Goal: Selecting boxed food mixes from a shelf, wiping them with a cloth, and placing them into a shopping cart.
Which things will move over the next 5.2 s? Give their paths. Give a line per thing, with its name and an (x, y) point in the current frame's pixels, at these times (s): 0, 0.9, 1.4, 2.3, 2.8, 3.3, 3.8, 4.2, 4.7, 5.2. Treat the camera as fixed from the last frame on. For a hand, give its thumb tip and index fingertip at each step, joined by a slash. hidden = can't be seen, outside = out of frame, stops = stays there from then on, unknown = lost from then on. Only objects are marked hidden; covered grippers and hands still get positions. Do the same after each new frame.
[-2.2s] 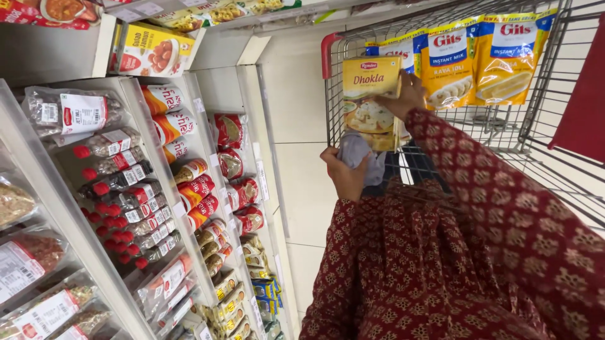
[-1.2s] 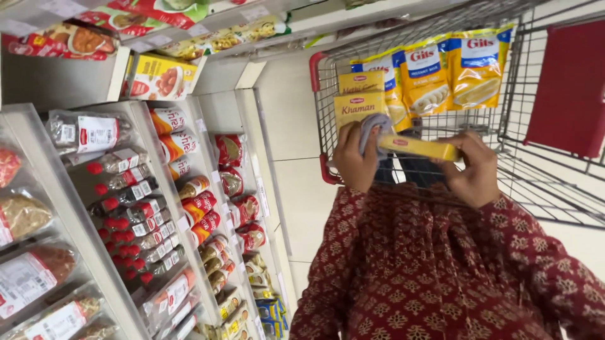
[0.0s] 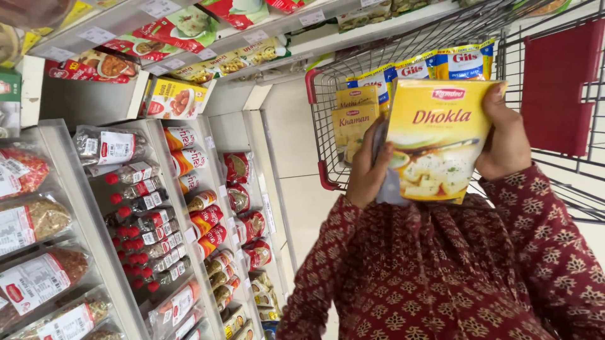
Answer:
yellow Dhokla mix box: (438, 140) (507, 124) (491, 75) hidden hidden hidden hidden hidden hidden hidden
grey cloth: (388, 179) (459, 163) outside stops
left hand: (382, 142)/(378, 118) (406, 137)/(400, 120) (452, 121)/(440, 90) unknown
right hand: (508, 83)/(463, 90) (552, 86)/(531, 83) (588, 60)/(602, 19) unknown

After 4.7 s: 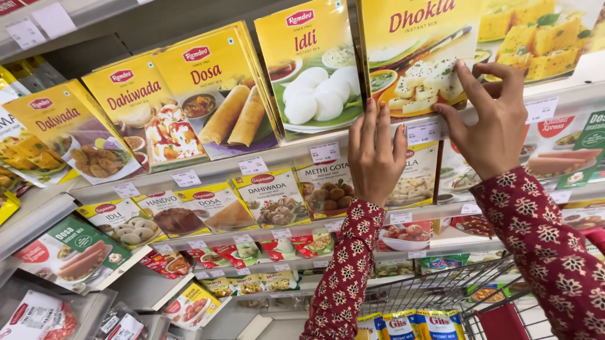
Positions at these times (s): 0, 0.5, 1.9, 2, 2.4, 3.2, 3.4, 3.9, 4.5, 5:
yellow Dhokla mix box: (421, 47) (410, 93) hidden hidden hidden hidden hidden hidden hidden hidden
yellow Khaman mix box: (340, 315) (340, 315) (340, 315) (340, 315) (312, 297) (375, 283) (387, 286) (402, 294) (424, 309) (435, 285)
grey cloth: (396, 330) (396, 330) (333, 316) (332, 317) (331, 334) outside outside (389, 326) (388, 320) (435, 317)
left hand: (400, 126)/(384, 104) (396, 200)/(390, 177) (346, 337)/(336, 315) (342, 339)/(325, 320) outside outside outside (386, 338)/(380, 321) (376, 314)/(384, 311) outside
right hand: (443, 108)/(461, 69) (435, 183)/(444, 169) (364, 306)/(361, 311) (358, 306)/(363, 299) (354, 312)/(366, 304) (421, 329)/(418, 314) (430, 334)/(422, 317) (438, 334)/(434, 319) (458, 327)/(456, 319) (483, 277)/(453, 277)

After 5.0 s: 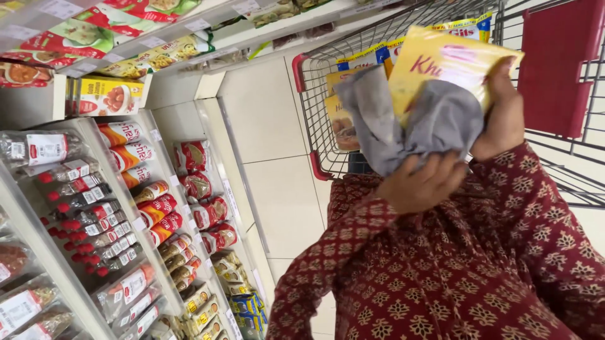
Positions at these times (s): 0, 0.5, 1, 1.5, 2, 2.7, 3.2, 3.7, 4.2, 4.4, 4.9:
yellow Khaman mix box: (449, 80) (441, 117) (432, 91) (457, 85) (441, 77) (503, 95) (507, 76) (497, 59) hidden hidden hidden
grey cloth: (416, 123) (414, 90) (384, 125) (406, 95) (465, 101) (420, 118) (369, 134) stops
left hand: (456, 176)/(459, 159) (385, 139)/(383, 112) (413, 143)/(390, 118) (437, 141)/(433, 121) (503, 187)/(503, 126) (423, 126)/(415, 111) (477, 131)/(440, 70) (425, 110)/(414, 63) outside unknown
right hand: (514, 59)/(463, 61) (481, 84)/(443, 78) (490, 77)/(454, 67) (504, 52)/(468, 61) (520, 117)/(471, 103) (539, 107)/(509, 84) (511, 76)/(479, 51) (464, 123)/(514, 26) (548, 28)/outside unknown

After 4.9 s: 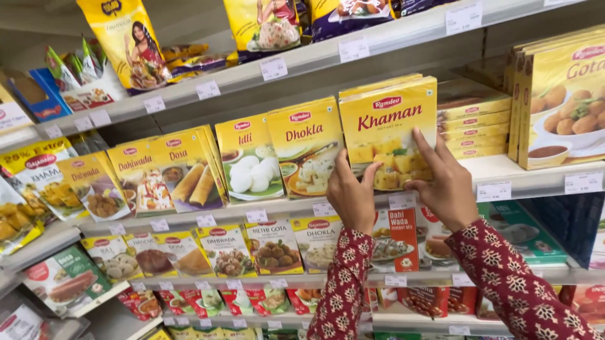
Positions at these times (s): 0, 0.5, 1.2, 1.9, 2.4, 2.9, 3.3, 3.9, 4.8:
yellow Khaman mix box: (389, 135) (382, 133) (383, 132) (382, 131) (379, 127) hidden hidden hidden hidden
yellow Handvo mix box: outside outside outside outside outside outside outside outside (325, 329)
left hand: (379, 160)/(346, 149) (373, 167)/(343, 151) (370, 187)/(350, 161) (369, 187)/(350, 161) (370, 194)/(348, 165) (375, 291)/(359, 269) outside outside outside
right hand: (408, 186)/(416, 128) (402, 179)/(408, 123) (402, 176)/(411, 124) (403, 172)/(409, 129) (399, 179)/(411, 137) (389, 296)/(382, 298) outside outside outside

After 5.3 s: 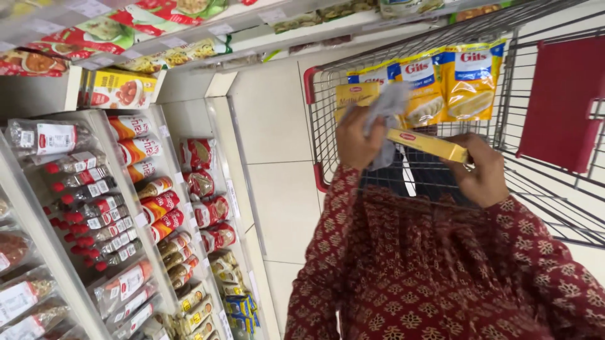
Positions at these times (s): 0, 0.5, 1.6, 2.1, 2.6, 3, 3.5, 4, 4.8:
yellow Handvo mix box: (423, 144) (435, 182) (586, 109) (590, 182) outside (586, 154) (583, 185) (529, 202) (515, 139)
grey cloth: (386, 118) (452, 106) (452, 179) (515, 126) (455, 187) (493, 158) outside outside (524, 186)
left hand: (379, 116)/(379, 106) (474, 150)/(462, 107) (467, 175)/(469, 149) (496, 105)/(466, 50) (432, 121)/(442, 131) (432, 114)/(443, 103) (465, 125)/(451, 67) (463, 165)/(458, 115) (463, 169)/(450, 112)
right hand: (441, 159)/(450, 144) (482, 116)/(461, 113) (462, 128)/(513, 72) (574, 169)/(535, 125) (538, 148)/(520, 103) (518, 166)/(501, 86) (487, 188)/(468, 108) (461, 175)/(467, 107) (469, 120)/(501, 76)

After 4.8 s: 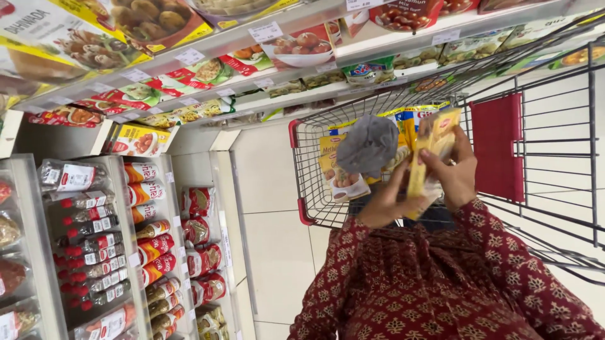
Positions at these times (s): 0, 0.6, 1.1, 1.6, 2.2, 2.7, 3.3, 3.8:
yellow Handvo mix box: (430, 161) (409, 143) (533, 73) hidden hidden hidden hidden hidden
left hand: (421, 197)/(409, 153) (393, 175)/(367, 135) (453, 120)/(418, 42) outside outside outside outside (527, 0)/outside
right hand: (423, 158)/(446, 124) (437, 184)/(446, 141) (531, 136)/(587, 81) unknown

